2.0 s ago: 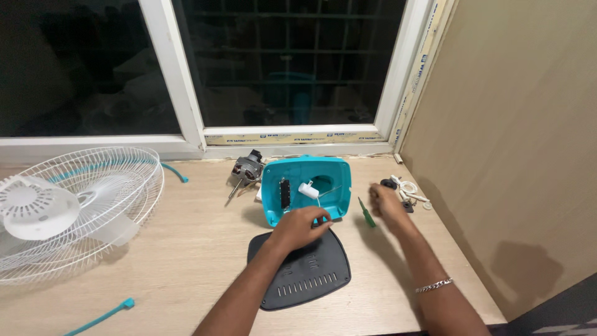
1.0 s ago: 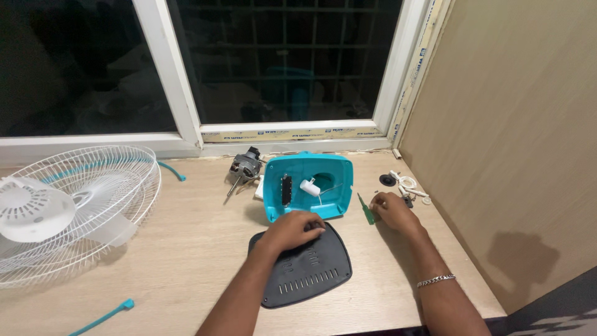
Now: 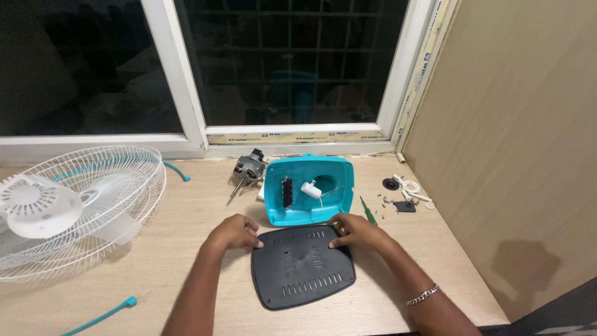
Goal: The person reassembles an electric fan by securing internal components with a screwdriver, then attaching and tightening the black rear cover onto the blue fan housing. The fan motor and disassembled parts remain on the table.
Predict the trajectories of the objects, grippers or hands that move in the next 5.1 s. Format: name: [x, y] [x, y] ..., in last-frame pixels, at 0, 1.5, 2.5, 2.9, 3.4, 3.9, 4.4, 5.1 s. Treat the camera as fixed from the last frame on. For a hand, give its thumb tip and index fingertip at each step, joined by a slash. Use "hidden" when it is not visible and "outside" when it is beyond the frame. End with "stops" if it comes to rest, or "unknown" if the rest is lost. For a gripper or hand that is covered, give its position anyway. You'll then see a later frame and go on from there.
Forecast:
black plastic cover plate: [302, 266] [313, 188] [312, 192] [310, 193] [307, 193] [306, 194] [304, 199] [304, 201]
blue fan base housing: [309, 190] [309, 190] [309, 190] [309, 157] [305, 157] [304, 158] [306, 164] [306, 165]
left hand: [260, 246]/[256, 230] [273, 193]/[266, 182] [273, 194]/[264, 184] [273, 191]/[264, 173] [267, 191]/[260, 173] [267, 189]/[259, 170] [263, 192]/[259, 175] [286, 203]/[264, 186]
right hand: [330, 248]/[328, 222] [356, 191]/[357, 179] [352, 195]/[357, 186] [354, 193]/[357, 185] [352, 194]/[353, 186] [350, 193]/[352, 185] [341, 197]/[343, 186] [336, 207]/[340, 189]

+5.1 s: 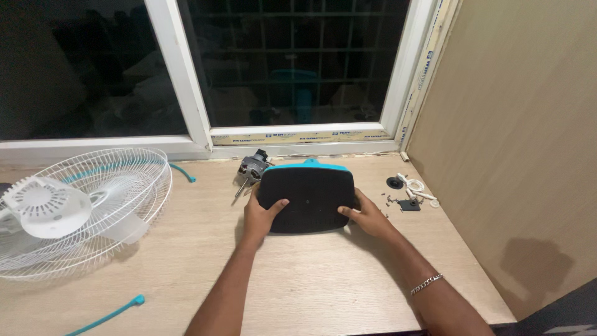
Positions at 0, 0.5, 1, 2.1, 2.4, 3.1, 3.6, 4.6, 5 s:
black plastic cover plate: [307, 201] [305, 199] [304, 199] [303, 202] [304, 203] [303, 203] [303, 193] stops
blue fan base housing: [309, 165] [306, 163] [304, 163] [275, 168] [278, 169] [283, 167] [285, 158] [300, 155] [303, 155]
left hand: [289, 203]/[267, 187] [282, 213]/[267, 188] [271, 190]/[266, 178] [337, 178]/[340, 171] [344, 181]/[341, 168] [346, 190]/[341, 176] [343, 179]/[343, 169] [270, 214]/[259, 201] [271, 216]/[266, 199]
right hand: [340, 208]/[343, 189] [337, 216]/[341, 192] [341, 206]/[346, 186] [341, 201]/[348, 181] [346, 196]/[347, 181] [332, 216]/[340, 194] [326, 219]/[340, 187] [339, 209]/[343, 205] [337, 208]/[342, 190]

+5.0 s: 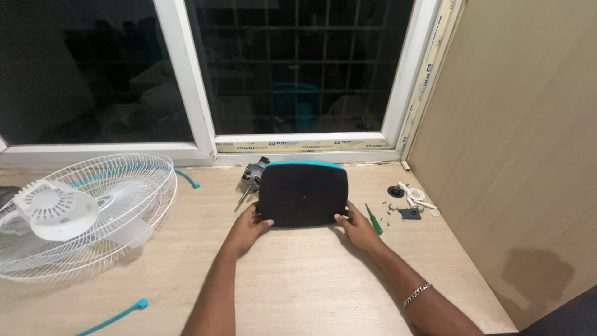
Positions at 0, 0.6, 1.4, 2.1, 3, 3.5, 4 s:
blue fan base housing: [304, 162] [302, 172] [300, 169] [293, 163] [267, 172] stops
left hand: [273, 222]/[268, 205] [265, 213]/[260, 195] [259, 178]/[263, 173] [256, 176]/[255, 171] [330, 185]/[329, 166] stops
right hand: [337, 214]/[342, 197] [334, 220]/[332, 205] [334, 218]/[338, 206] [337, 217]/[340, 195] [349, 210]/[349, 208] [384, 212]/[382, 205] [381, 212]/[380, 209]

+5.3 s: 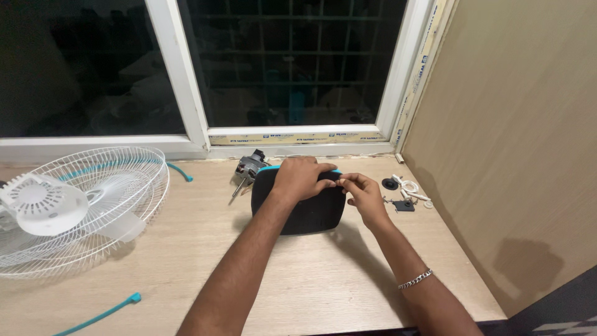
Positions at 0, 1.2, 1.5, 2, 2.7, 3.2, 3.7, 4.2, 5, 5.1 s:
green screwdriver: [368, 212] [368, 212] [368, 212] [367, 212] [377, 164] [357, 184] [352, 190] [350, 192] [344, 184] [345, 186]
right hand: [344, 181]/[340, 180] [343, 178]/[345, 182] [365, 176]/[362, 181] [366, 219]/[377, 213] [374, 165]/[375, 160] [352, 184]/[362, 179] [347, 190]/[353, 183] [344, 190]/[350, 184] [346, 196]/[342, 191] [344, 200]/[340, 194]

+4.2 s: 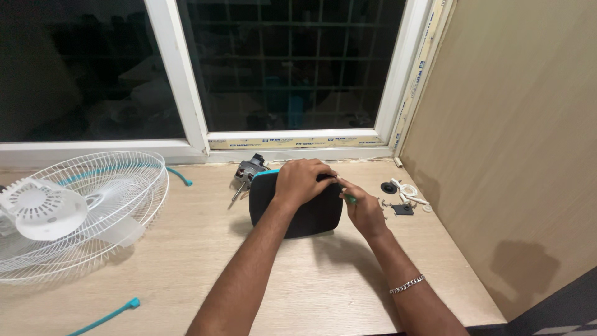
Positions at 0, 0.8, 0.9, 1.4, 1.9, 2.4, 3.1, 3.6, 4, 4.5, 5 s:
right hand: [342, 193]/[348, 188] [345, 199]/[340, 194] [343, 203]/[338, 198] [337, 207]/[333, 200] [346, 200]/[341, 196] [343, 201]/[337, 199] [345, 195]/[347, 194] [346, 192]/[360, 189] [347, 189]/[348, 186] stops

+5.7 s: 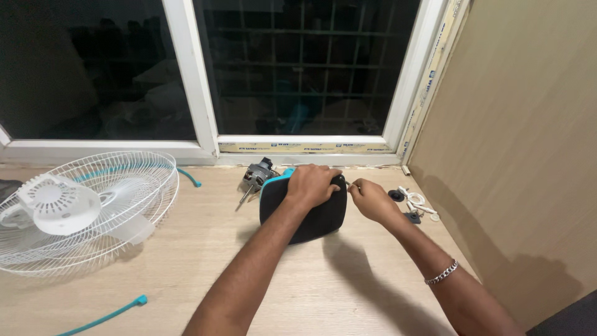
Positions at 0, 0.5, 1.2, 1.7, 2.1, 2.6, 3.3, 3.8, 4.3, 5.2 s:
blue fan base housing: [285, 175] [286, 173] [284, 174] [284, 173] [285, 174] [286, 172] [284, 173] [283, 172] [283, 177] [274, 181]
green screwdriver: [354, 187] [355, 186] [349, 184] [353, 187] [346, 183] [350, 187] [355, 192] [368, 203] [353, 168] [361, 191]
right hand: [352, 186]/[352, 188] [350, 187]/[355, 189] [346, 183]/[343, 187] [349, 181]/[343, 183] [349, 187]/[349, 188] [350, 189]/[348, 180] [344, 177]/[338, 183] [350, 178]/[345, 188] [348, 177]/[349, 159] [361, 196]/[362, 187]

